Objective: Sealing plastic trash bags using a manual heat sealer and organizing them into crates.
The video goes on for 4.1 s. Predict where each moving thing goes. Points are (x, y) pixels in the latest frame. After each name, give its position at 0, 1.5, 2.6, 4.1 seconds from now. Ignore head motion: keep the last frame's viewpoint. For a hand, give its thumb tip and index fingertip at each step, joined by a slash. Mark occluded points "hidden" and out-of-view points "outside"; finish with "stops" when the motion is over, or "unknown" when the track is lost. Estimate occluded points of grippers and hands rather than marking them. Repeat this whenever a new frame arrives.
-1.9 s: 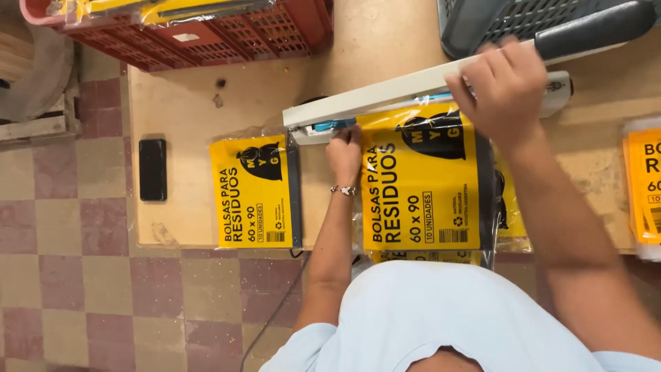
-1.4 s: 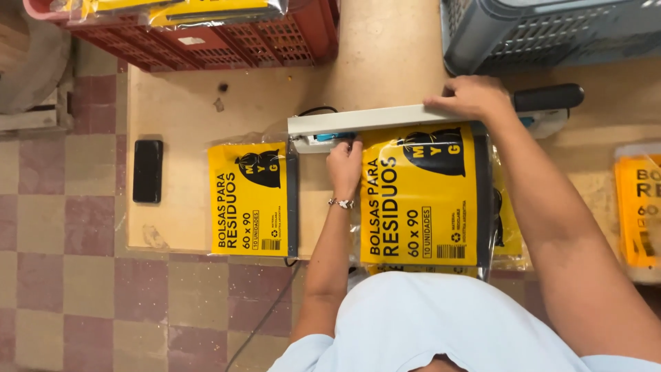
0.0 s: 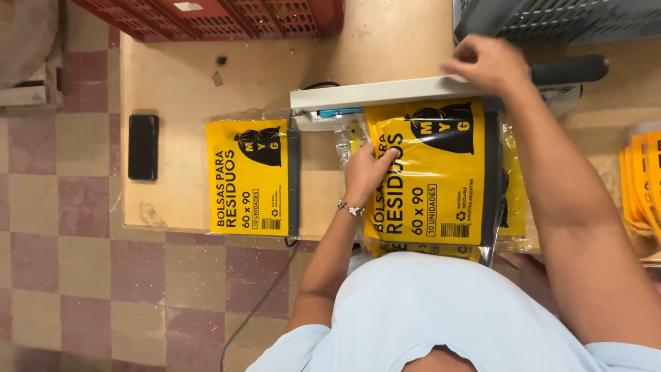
white heat sealer lever with black handle: (449, 86) (472, 70) (472, 70) (449, 94)
yellow trash bag pack: (432, 174) (252, 176) stops
yellow trash bag pack: hidden (429, 192) (429, 175) (432, 179)
left hand: (396, 150)/(384, 163) (240, 162)/(210, 155) (362, 122)/(362, 132) (394, 152)/(386, 156)
right hand: (442, 65)/(455, 61) (487, 142)/(507, 142) (498, 98)/(504, 105) (429, 69)/(459, 82)

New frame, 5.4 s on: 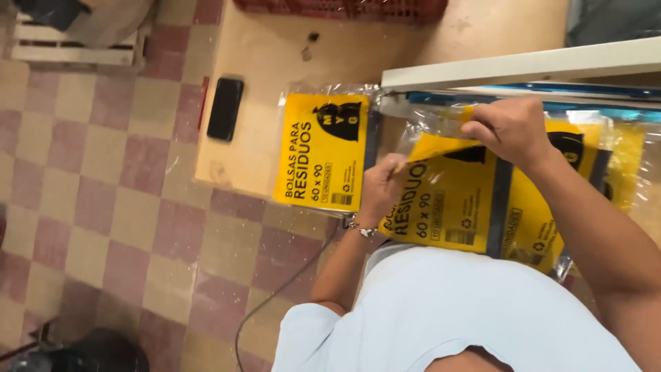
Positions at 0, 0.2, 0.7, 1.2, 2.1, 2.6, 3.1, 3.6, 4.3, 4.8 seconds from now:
white heat sealer lever with black handle: (568, 63) (568, 63) (568, 63) (568, 63) (588, 70) (548, 89) (552, 93) (558, 86) (586, 66) (586, 66)
yellow trash bag pack: (454, 194) (396, 174) (332, 162) (334, 160) (334, 160) (334, 160) (334, 160) (334, 160) (334, 160) hidden
yellow trash bag pack: (547, 196) (547, 196) (516, 185) (523, 187) (508, 173) (512, 167) (516, 162) (513, 174) (431, 202) (320, 154)
yellow trash bag pack: hidden hidden hidden hidden hidden hidden hidden hidden (527, 202) (503, 188)
left hand: (406, 167)/(411, 166) (343, 155)/(350, 164) (321, 133)/(302, 123) (447, 135)/(445, 143) (429, 116)/(427, 119) (444, 121)/(436, 129) (476, 145)/(452, 152) (480, 149)/(467, 153) (388, 201)/(385, 207) (296, 136)/(273, 127)
right hand: (460, 125)/(479, 128) (475, 131)/(482, 135) (587, 146)/(606, 149) (608, 143)/(609, 139) (551, 42)/(576, 54) (531, 64)/(552, 76) (526, 73)/(554, 78) (540, 62)/(556, 61) (452, 161)/(474, 163) (574, 155)/(605, 151)

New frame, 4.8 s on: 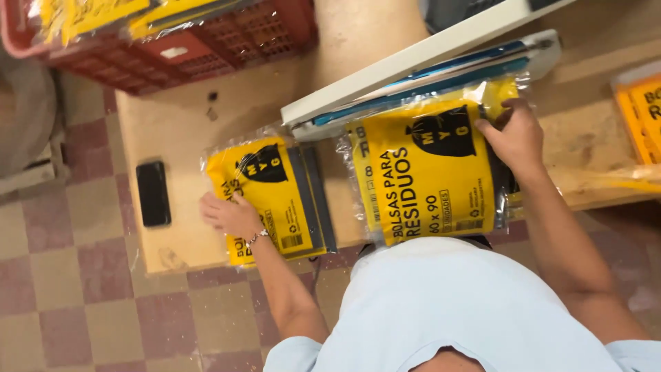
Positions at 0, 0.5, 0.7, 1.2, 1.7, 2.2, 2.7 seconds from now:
white heat sealer lever with black handle: (449, 46) (449, 46) (449, 46) (460, 37) (436, 73) (429, 79) (456, 51)
yellow trash bag pack: (434, 170) (436, 164) (437, 156) (432, 150) (429, 149) (428, 135) (440, 149)
left hand: (233, 194)/(206, 195) (363, 143)/(360, 143) (359, 131)/(358, 134) (347, 122)/(356, 127) (356, 128)/(355, 135) (390, 138)/(379, 146) (397, 142)/(389, 149)
right hand: (476, 120)/(499, 108) (479, 97)/(484, 95) (481, 84)/(484, 84) (405, 37)/(430, 18) (409, 70)/(429, 65) (412, 74)/(438, 67) (432, 23)/(441, 21)

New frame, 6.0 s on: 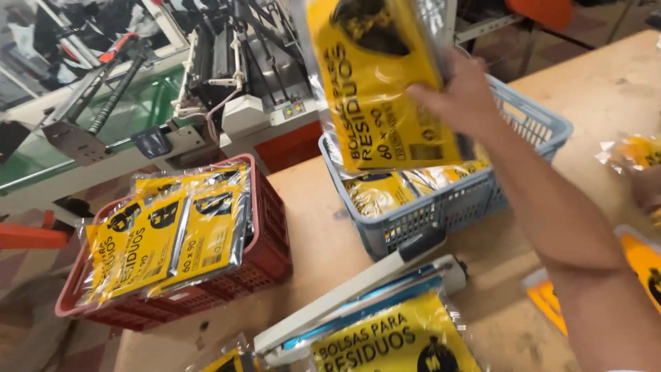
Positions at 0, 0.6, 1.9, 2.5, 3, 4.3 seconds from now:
white heat sealer lever with black handle: (353, 289) (353, 289) (353, 289) (353, 289) (353, 289) (372, 286)
yellow trash bag pack: (387, 83) outside outside outside outside outside
right hand: (408, 93)/(419, 72) outside/(425, 370) (417, 327)/(418, 321) (420, 309)/(420, 309) (420, 302)/(420, 304) (349, 278)/(372, 277)

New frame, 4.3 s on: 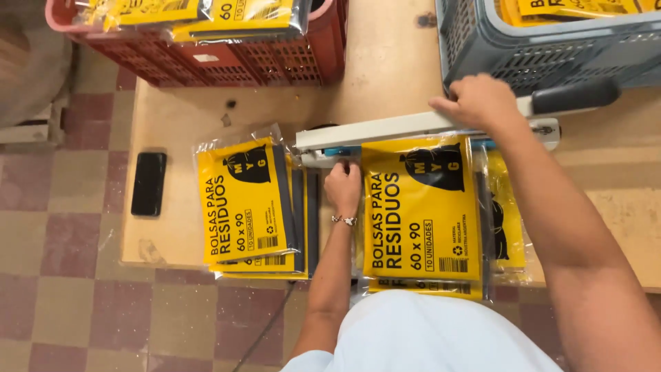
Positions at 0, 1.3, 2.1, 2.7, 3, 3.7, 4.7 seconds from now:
white heat sealer lever with black handle: (456, 119) (443, 133) (460, 108) (460, 108) (460, 108) (460, 108) (474, 116)
yellow trash bag pack: (426, 209) (426, 209) (418, 220) (346, 225) (255, 203) (250, 208) (250, 208)
yellow trash bag pack: hidden hidden hidden (416, 253) (431, 226) (428, 215) (426, 206)
left hand: (353, 163)/(356, 173) (387, 193)/(381, 190) (375, 215)/(373, 211) (288, 230)/(287, 227) (228, 202)/(218, 203) (365, 181)/(366, 191) (353, 162)/(354, 180)
right hand: (432, 99)/(457, 109) (422, 122)/(446, 103) (404, 150)/(396, 132) (396, 194)/(405, 180) (475, 171)/(493, 176) (488, 165)/(490, 163) (435, 104)/(470, 102)

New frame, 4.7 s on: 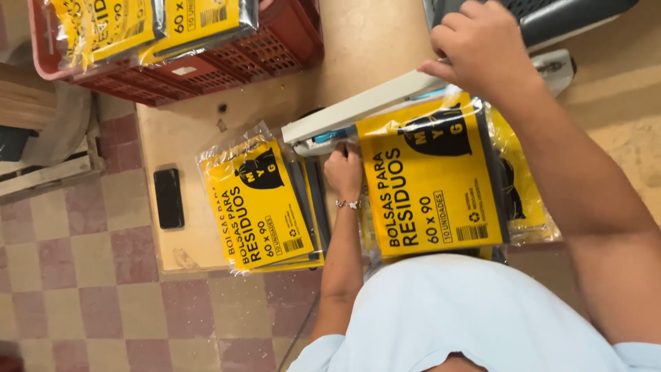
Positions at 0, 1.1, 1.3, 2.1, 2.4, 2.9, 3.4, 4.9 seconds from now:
white heat sealer lever with black handle: (460, 70) (431, 95) (431, 95) (444, 76) stops
yellow trash bag pack: (432, 174) (433, 177) (433, 177) (417, 187) (353, 211) (351, 203) (340, 209) (259, 209)
yellow trash bag pack: hidden hidden hidden hidden hidden hidden (406, 208) (423, 173)
left hand: (348, 142)/(353, 160) (380, 163)/(372, 168) (390, 165)/(377, 170) (378, 184)/(369, 198) (312, 219)/(306, 237) (308, 197)/(306, 209) (287, 223)/(289, 229) (346, 143)/(353, 152)
right hand: (413, 67)/(452, 56) (423, 82)/(438, 73) (423, 83)/(436, 72) (421, 145)/(433, 134) (439, 163)/(461, 140) (398, 180)/(389, 172) (402, 190)/(394, 174) (472, 85)/(479, 96)

